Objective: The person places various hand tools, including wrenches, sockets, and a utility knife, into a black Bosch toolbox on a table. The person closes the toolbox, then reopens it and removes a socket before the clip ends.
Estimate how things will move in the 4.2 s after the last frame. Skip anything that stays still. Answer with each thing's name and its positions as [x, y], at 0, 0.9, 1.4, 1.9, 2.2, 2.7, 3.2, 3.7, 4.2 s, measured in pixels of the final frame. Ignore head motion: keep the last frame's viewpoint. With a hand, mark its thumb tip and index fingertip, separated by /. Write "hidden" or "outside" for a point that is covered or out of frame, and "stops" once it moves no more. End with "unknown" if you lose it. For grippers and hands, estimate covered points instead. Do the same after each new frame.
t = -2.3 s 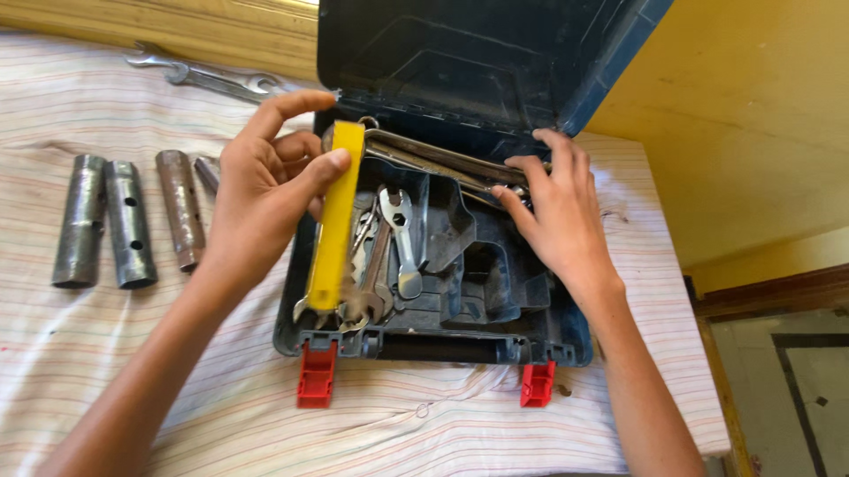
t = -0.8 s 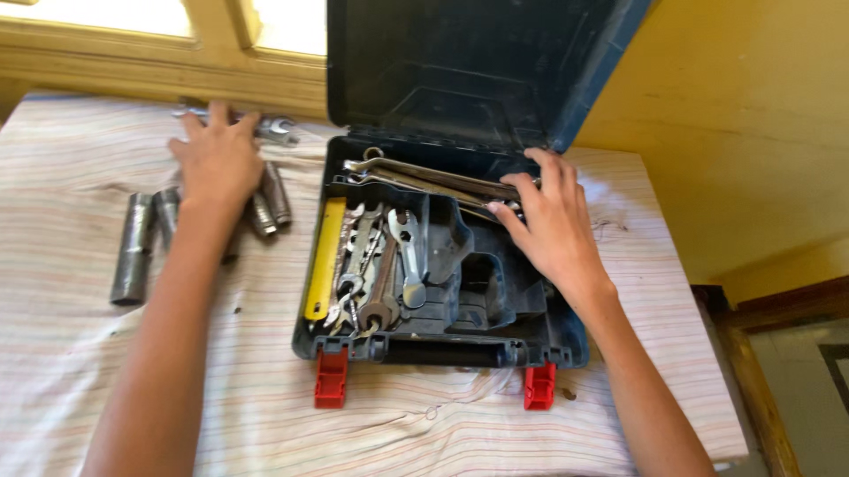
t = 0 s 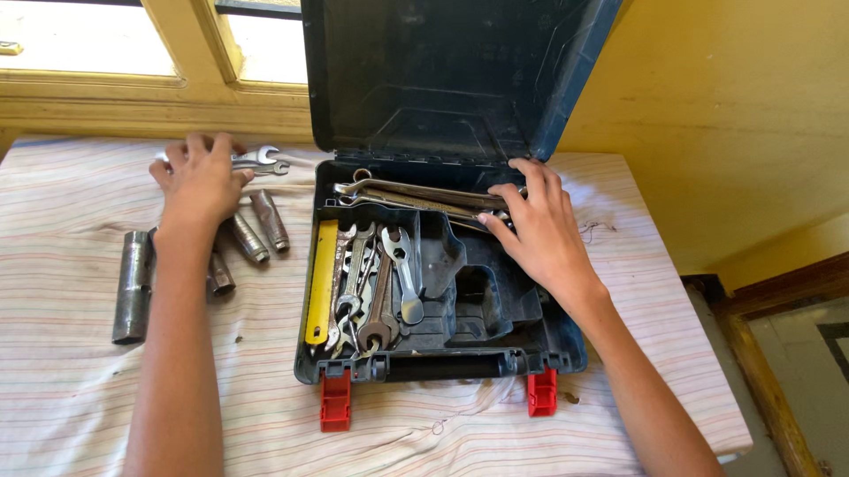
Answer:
bunch of silver open-end wrenches: [239, 162] [246, 149] [197, 95] [67, 130] [36, 151] [55, 145] [60, 151] [93, 141] [77, 147]
left hand: [253, 177]/[238, 151] [248, 162]/[237, 147] [217, 88]/[230, 98] [57, 98]/[112, 137] [30, 113]/[72, 164] [60, 104]/[94, 155] [66, 114]/[103, 167] [115, 105]/[130, 168] [86, 103]/[101, 139]

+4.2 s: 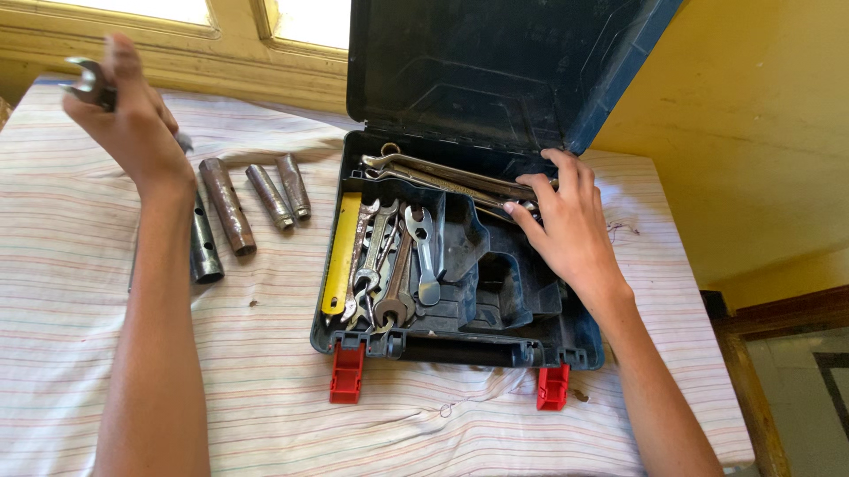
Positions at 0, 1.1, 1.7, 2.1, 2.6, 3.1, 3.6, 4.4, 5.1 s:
bunch of silver open-end wrenches: [103, 93] [421, 177] [421, 229] [393, 187] [377, 193] [371, 241] [362, 254] stops
left hand: [119, 47]/[129, 88] [430, 154]/[427, 177] [466, 237]/[409, 231] [413, 146]/[430, 156] [401, 149]/[393, 104] [415, 165]/[414, 180] [397, 142]/[378, 154] [190, 285]/[103, 250] [230, 205]/[166, 166]

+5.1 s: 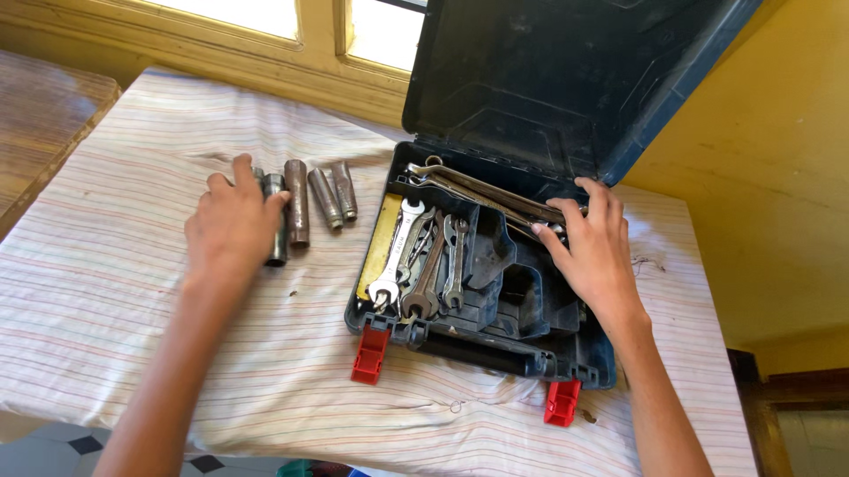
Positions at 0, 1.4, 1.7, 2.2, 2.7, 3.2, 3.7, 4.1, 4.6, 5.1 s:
bunch of three long tubular sockets: [272, 212] [237, 166] [237, 163] [224, 164] [220, 163] [222, 140] [485, 173] [555, 211] [560, 226] [556, 241]
left hand: [289, 195]/[242, 156] [264, 164]/[214, 97] [270, 159]/[204, 97] [263, 162]/[244, 162] [260, 159]/[229, 153] [256, 161]/[226, 146] [515, 157]/[495, 158] [585, 198]/[579, 201] [581, 213]/[575, 224] [572, 228]/[541, 234]
right hand: [536, 231]/[553, 204] [535, 230]/[553, 203] [535, 226]/[552, 200] [534, 227]/[550, 201] [533, 227]/[551, 201] [534, 228]/[552, 202] [556, 219]/[546, 193] [582, 199]/[559, 181] [588, 190]/[575, 177] [583, 190]/[565, 180]

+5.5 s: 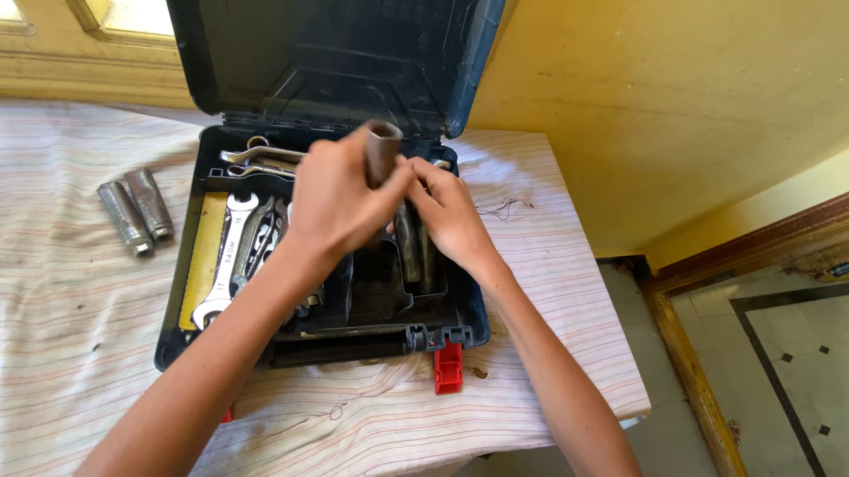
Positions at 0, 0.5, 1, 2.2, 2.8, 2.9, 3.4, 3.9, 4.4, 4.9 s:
bunch of three long tubular sockets: [395, 199] [367, 178] [360, 170] [415, 225] [417, 257] [415, 256] stops
pair of short metal sockets: [137, 212] [137, 212] [137, 212] [137, 212] [137, 212] [137, 212] [145, 221] [158, 226] [135, 202] [270, 197]
left hand: [403, 160]/[387, 164] [391, 143]/[384, 156] [392, 132]/[384, 145] [412, 152]/[409, 136] [420, 164]/[404, 129] [409, 148]/[393, 118] [105, 226]/[171, 190] [158, 266]/[173, 201] [150, 215]/[134, 191] [285, 191]/[300, 203]
right hand: [401, 172]/[394, 181] [386, 206]/[387, 191] [398, 199]/[390, 177] [401, 212]/[414, 143] [402, 202]/[408, 205] [403, 196]/[407, 198] [471, 160]/[457, 159] stops

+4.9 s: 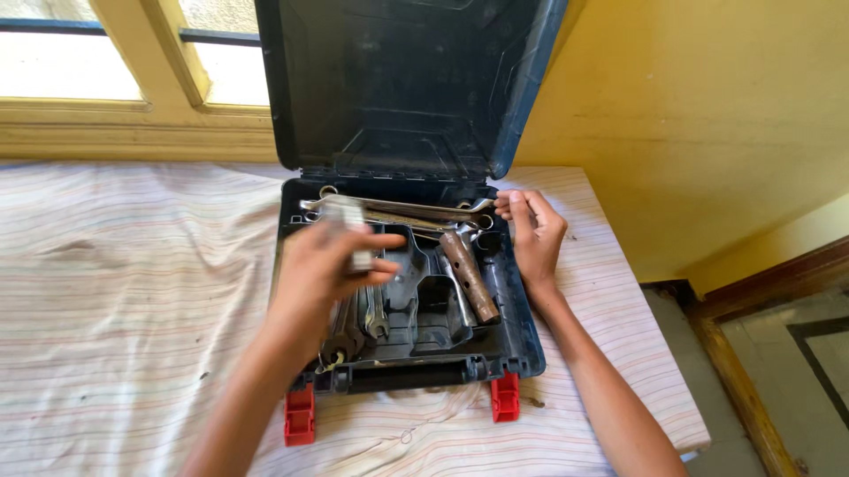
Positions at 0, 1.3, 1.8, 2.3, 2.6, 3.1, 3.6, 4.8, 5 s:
pair of short metal sockets: [345, 236] [401, 253] [400, 263] [399, 273] [399, 273] [399, 273] [399, 273] hidden hidden
left hand: [359, 231]/[368, 240] [404, 281]/[392, 238] [432, 255]/[400, 224] [368, 224]/[343, 195] [286, 182]/[298, 175] [292, 199]/[294, 156] [283, 200]/[285, 160] [291, 195]/[296, 166] [290, 198]/[290, 167]
right hand: [514, 192]/[499, 195] [504, 195]/[491, 198] [504, 196]/[492, 197] [506, 192]/[495, 192] [498, 195]/[496, 176] [498, 201]/[497, 168] [493, 210]/[511, 155] [501, 200]/[484, 174] [506, 200]/[488, 174]

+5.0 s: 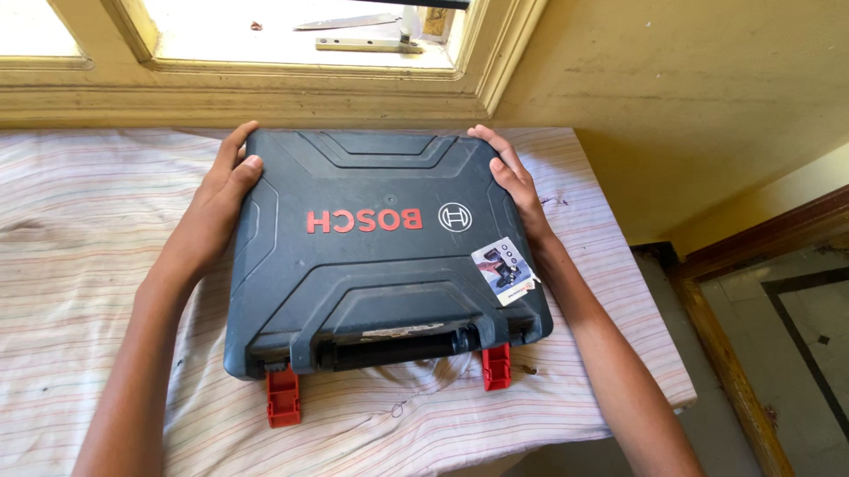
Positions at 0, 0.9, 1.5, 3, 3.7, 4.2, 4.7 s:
black Bosch toolbox: [385, 238] [364, 241] [356, 225] [377, 235] [368, 228] [362, 228] [361, 226]
left hand: [252, 160]/[252, 124] [294, 175]/[229, 136] [279, 157]/[245, 156] [291, 166]/[258, 161] [285, 166]/[246, 163] [282, 163]/[236, 161] [279, 163]/[250, 167]
right hand: [495, 162]/[476, 133] [488, 156]/[496, 86] [371, 225]/[362, 123] [513, 351]/[532, 350] [492, 316]/[524, 255] [499, 312]/[531, 267] [288, 417]/[303, 413]

